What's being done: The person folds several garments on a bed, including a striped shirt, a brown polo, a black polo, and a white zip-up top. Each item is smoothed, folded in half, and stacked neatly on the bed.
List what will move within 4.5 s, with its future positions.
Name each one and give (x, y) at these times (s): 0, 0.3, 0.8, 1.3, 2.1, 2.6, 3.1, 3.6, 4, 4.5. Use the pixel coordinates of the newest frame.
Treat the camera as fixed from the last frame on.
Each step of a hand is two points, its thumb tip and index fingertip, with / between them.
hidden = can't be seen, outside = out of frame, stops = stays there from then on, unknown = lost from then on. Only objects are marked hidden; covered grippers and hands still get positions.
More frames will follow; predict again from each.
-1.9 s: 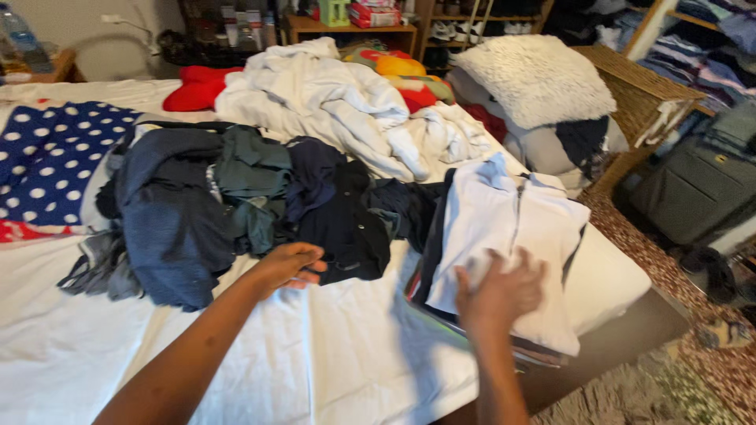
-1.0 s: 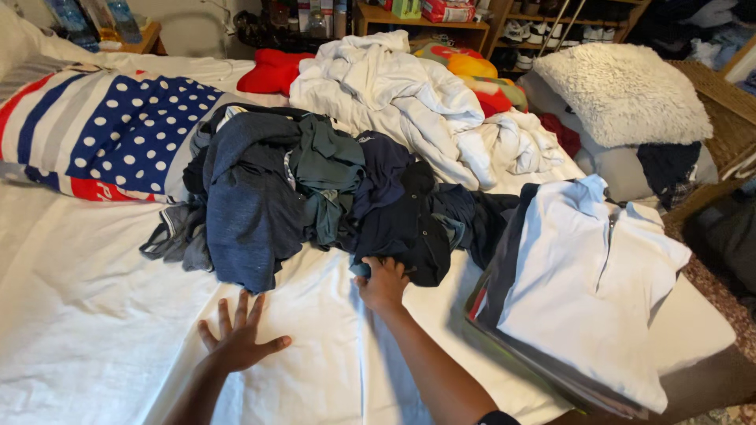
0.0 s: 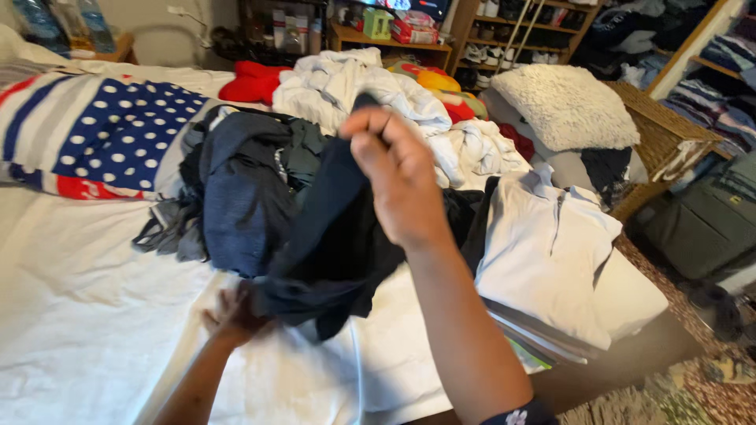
black polo shirt: (333, 242) (223, 239) (276, 315) (211, 282) (244, 273) (272, 303) (265, 304) (256, 316) (261, 316) (263, 314)
left hand: (283, 321)/(254, 289) (249, 306)/(252, 270) (209, 239)/(165, 148) outside/(30, 11) (49, 295)/(48, 274) (215, 300)/(197, 265) (278, 318)/(282, 294) (242, 377)/(244, 360) (246, 373)/(244, 365) (255, 371)/(233, 343)
right hand: (359, 148)/(352, 141) (278, 55)/outside (88, 294)/(32, 122) (255, 277)/(238, 256) (352, 317)/(343, 305) (351, 307)/(361, 284) (349, 321)/(357, 302) (325, 347)/(292, 307) (315, 353)/(316, 342) (381, 313)/(377, 300)

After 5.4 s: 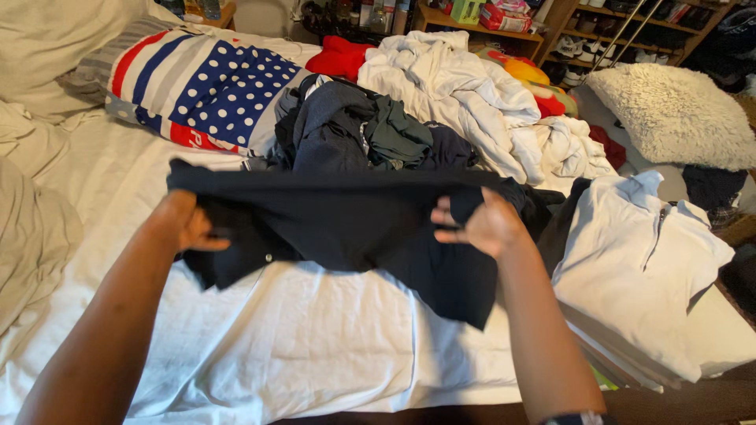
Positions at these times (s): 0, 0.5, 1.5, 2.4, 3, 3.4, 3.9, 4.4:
black polo shirt: (343, 222) (308, 122) (308, 301) (316, 294) (302, 311) (305, 312) (312, 322) (304, 314)
left hand: (203, 172)/(233, 191) (81, 105)/(75, 80) (135, 385)/(133, 371) (176, 294)/(163, 302) (117, 362)/(104, 372) (134, 346)/(118, 344) (194, 288)/(169, 271) (323, 256)/(346, 225)
right hand: (487, 179)/(448, 189) (530, 180)/(524, 151) (499, 336)/(499, 327) (492, 336)/(491, 344) (494, 349)/(486, 355) (492, 337)/(502, 338) (485, 313)/(501, 299) (432, 273)/(417, 244)

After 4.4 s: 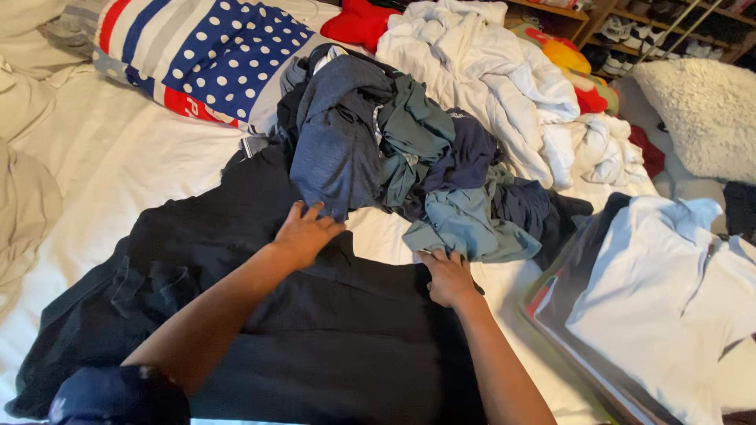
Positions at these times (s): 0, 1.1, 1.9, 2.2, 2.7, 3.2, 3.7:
black polo shirt: (283, 319) (291, 319) (286, 334) (285, 335) (284, 332) (289, 336) (272, 348)
left hand: (311, 257)/(341, 224) (161, 187)/(165, 167) (83, 365)/(109, 324) (90, 398)/(112, 358) (211, 306)/(186, 273) (334, 329)/(320, 286) (275, 325)/(249, 286)
right hand: (432, 286)/(419, 251) (509, 288)/(508, 279) (505, 364)/(498, 351) (507, 361)/(496, 350) (478, 340)/(497, 346) (503, 353)/(499, 332) (437, 321)/(426, 287)

